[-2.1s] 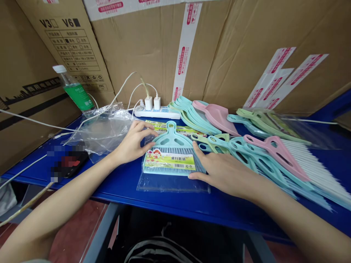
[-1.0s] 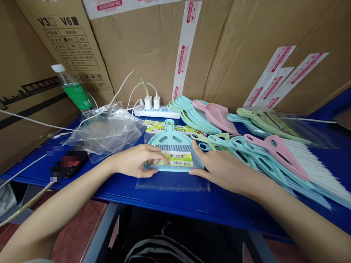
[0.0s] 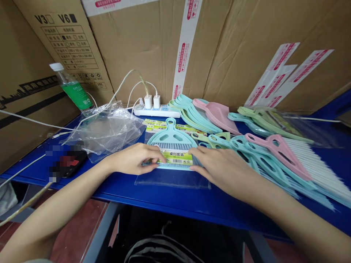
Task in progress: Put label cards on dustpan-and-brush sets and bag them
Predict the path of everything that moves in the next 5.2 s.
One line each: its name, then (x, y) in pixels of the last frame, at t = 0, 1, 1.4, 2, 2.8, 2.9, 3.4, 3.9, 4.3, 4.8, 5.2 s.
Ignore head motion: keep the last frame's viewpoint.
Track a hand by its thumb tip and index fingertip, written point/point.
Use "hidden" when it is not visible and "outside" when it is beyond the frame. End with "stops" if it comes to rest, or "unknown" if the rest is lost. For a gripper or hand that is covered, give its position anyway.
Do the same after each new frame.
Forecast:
left hand: (156, 164)/(163, 168) (153, 196)/(160, 179) (149, 182)/(157, 184) (153, 157)/(152, 162) (159, 157)/(154, 162) (159, 157)/(154, 162) (156, 155)/(158, 156) (153, 153)/(167, 158) (150, 154)/(168, 158) (153, 157)/(160, 159) (152, 158)/(154, 157)
right hand: (193, 164)/(191, 160) (204, 167)/(193, 171) (203, 169)/(193, 174) (184, 172)/(190, 171) (191, 160)/(188, 161) (191, 160)/(188, 160) (196, 157)/(190, 156) (196, 158)/(184, 158) (190, 159)/(174, 157) (195, 160)/(189, 167) (201, 160)/(200, 168)

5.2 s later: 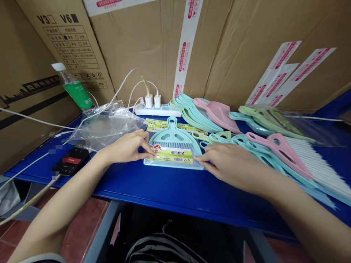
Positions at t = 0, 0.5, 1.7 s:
teal dustpan-and-brush set in clear bag: (173, 145) (173, 145) (181, 131)
left hand: (153, 156)/(155, 156) (154, 153)/(148, 157) (156, 171)/(166, 164)
right hand: (202, 158)/(201, 167) (200, 155)/(196, 156) (190, 138)/(187, 120)

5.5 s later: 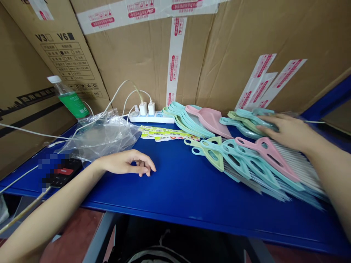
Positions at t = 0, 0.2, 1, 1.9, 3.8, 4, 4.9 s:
teal dustpan-and-brush set in clear bag: hidden hidden (259, 116) (252, 116) (266, 122) stops
pink dustpan: (212, 121) (212, 121) (212, 121) (212, 121) (212, 121) (214, 119) (188, 112)
pink brush with white bristles: (276, 156) (276, 156) (276, 156) (276, 156) (289, 158) (292, 159) (298, 155)
left hand: (150, 174)/(155, 175) (150, 174)/(155, 175) (150, 175)/(155, 176) (150, 173)/(155, 174) (188, 135)/(193, 130) (204, 124)/(208, 121) (183, 118)/(181, 123)

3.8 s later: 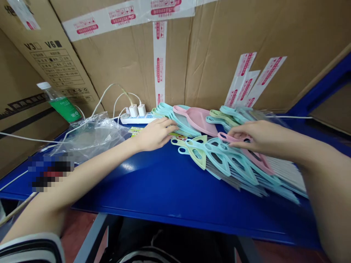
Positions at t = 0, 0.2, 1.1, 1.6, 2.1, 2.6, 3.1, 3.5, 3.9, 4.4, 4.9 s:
pink dustpan: (199, 119) (200, 119) (172, 114) (147, 151) (146, 183) (149, 181) (154, 180) (154, 181) (154, 182) (153, 183) (151, 184)
pink brush with white bristles: (257, 156) (257, 156) (243, 153) (208, 150) (163, 168) (148, 175) (146, 177) (145, 177) (146, 179) stops
left hand: (172, 136)/(177, 131) (188, 124)/(193, 122) (163, 120)/(164, 125) (127, 162)/(136, 168) (127, 181)/(127, 188) (129, 146)/(122, 161) (132, 163)/(132, 165) (131, 166)/(136, 168) (130, 168)/(137, 168) (130, 169)/(136, 168) (130, 172)/(135, 168)
right hand: (226, 143)/(230, 144) (227, 140)/(232, 143) (211, 134)/(225, 142) (183, 138)/(184, 144) (134, 159)/(135, 161) (122, 161)/(124, 159) (144, 182)/(139, 165) (141, 187)/(138, 160) (145, 196)/(140, 161) stops

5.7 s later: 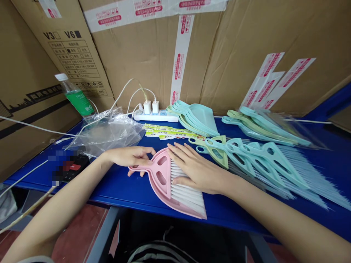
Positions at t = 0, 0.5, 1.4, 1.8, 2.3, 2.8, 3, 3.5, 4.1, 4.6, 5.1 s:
pink dustpan: (175, 182) (176, 182) (174, 183) (174, 183) (174, 183) (174, 183) (174, 183) (174, 183) (173, 183) (172, 179) (171, 176)
yellow-green label card: hidden hidden hidden (171, 130) (163, 130) (181, 160) (182, 166) (186, 170) (186, 177) (186, 178) (186, 174)
left hand: (156, 167)/(155, 164) (157, 167)/(154, 165) (180, 136)/(181, 131) (175, 134)/(178, 134) (149, 130)/(153, 133) (163, 145)/(165, 148) (167, 151)/(168, 155) (159, 141)/(154, 146) (163, 155)/(155, 160) (160, 153)/(154, 156) (160, 151)/(154, 154)
right hand: (167, 184)/(163, 152) (169, 178)/(165, 151) (168, 177)/(167, 151) (169, 177)/(167, 150) (170, 168)/(171, 155) (178, 150)/(168, 141) (176, 155)/(166, 143) (182, 164)/(177, 156) (186, 166)/(176, 159) (187, 168)/(171, 155) (184, 164)/(174, 150)

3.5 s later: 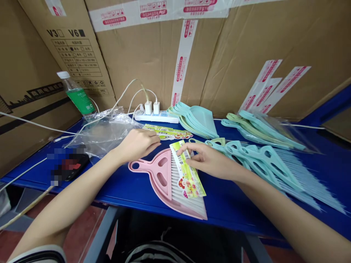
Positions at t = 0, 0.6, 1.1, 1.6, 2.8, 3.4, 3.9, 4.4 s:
pink dustpan: (174, 184) (174, 183) (173, 180) (172, 176) (169, 168) (170, 156) (173, 152) (174, 153)
pink brush with white bristles: (171, 180) (170, 179) (169, 176) (168, 173) (165, 163) (166, 153) (170, 148) (171, 149)
yellow-green label card: (188, 170) (186, 177) (187, 178) (186, 175) (181, 166) (183, 153) (187, 150) (187, 150)
left hand: (161, 142)/(155, 146) (165, 155)/(156, 160) (161, 153)/(155, 156) (161, 151)/(154, 155) (159, 143)/(153, 149) (157, 139)/(152, 146) (126, 131)/(119, 124) (123, 134)/(123, 130)
right hand: (183, 164)/(179, 157) (187, 166)/(177, 160) (187, 169)/(172, 156) (185, 165)/(175, 150) (186, 140)/(181, 130) (181, 151)/(179, 131) (186, 149)/(186, 128) (186, 148)/(187, 127)

